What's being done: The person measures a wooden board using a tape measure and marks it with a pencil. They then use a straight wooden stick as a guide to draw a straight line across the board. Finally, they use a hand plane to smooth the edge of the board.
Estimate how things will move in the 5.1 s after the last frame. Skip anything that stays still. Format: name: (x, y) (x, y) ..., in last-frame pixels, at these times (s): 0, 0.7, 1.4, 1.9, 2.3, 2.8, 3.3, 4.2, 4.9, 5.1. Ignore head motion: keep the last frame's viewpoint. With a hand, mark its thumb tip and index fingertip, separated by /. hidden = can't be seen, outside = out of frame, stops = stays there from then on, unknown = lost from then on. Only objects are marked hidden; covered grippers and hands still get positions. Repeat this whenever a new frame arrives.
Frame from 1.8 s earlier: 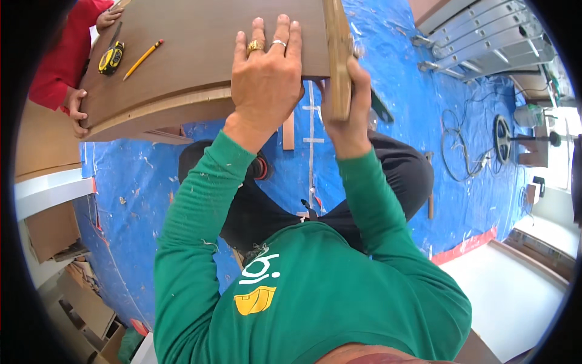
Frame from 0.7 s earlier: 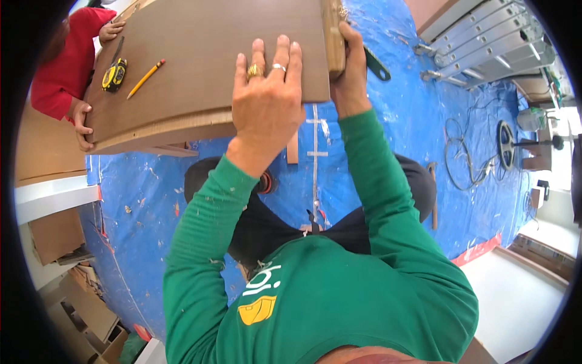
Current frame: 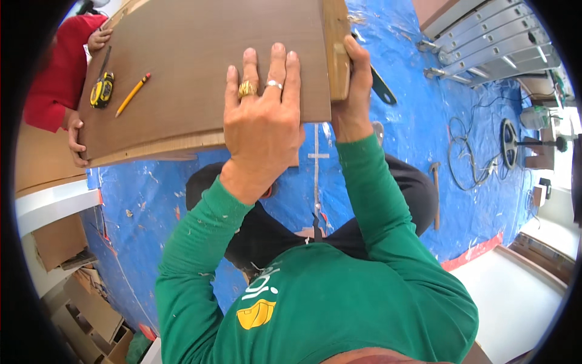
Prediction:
wooden hand plane: (337, 41) (391, 89) (464, 153) (443, 110) (351, 16) outside outside outside (343, 82) (334, 41)
left hand: (284, 103)/(293, 56) (384, 144)/(374, 75) (456, 171)/(424, 171) (376, 44)/(360, 34) outside outside outside outside outside outside
right hand: (354, 39)/(323, 32) (406, 115)/(388, 92) (487, 219)/(459, 165) (428, 104)/(419, 104) (352, 23)/(344, 39) outside outside outside (348, 119)/(326, 112) (339, 65)/(316, 73)

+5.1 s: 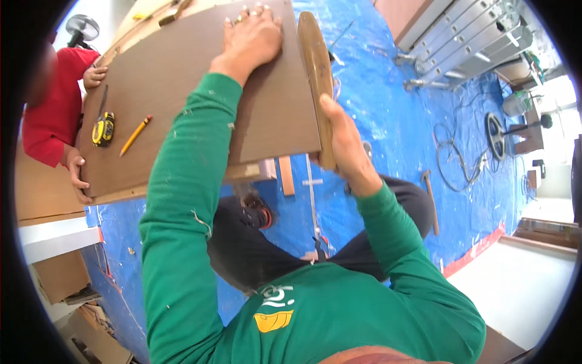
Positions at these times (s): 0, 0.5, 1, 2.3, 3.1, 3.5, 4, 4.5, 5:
wooden hand plane: (318, 77) (305, 4) (330, 107) (335, 132) (307, 11) (334, 128) (304, 16) (313, 38) (373, 137)
left hand: (275, 20)/(262, 7) (283, 22)/(271, 8) (278, 18)/(266, 6) (282, 18)/(270, 5) (284, 21)/(272, 6) (280, 18)/(267, 4) (279, 22)/(267, 9) (281, 20)/(269, 7) (292, 32)/(294, 20)
right hand: (325, 101)/(304, 109) outside/(289, 7) (333, 142)/(317, 145) (341, 153)/(315, 158) (309, 3)/(292, 13) (343, 157)/(321, 158) (308, 15)/(290, 29) (317, 42)/(299, 49) (377, 162)/(361, 168)

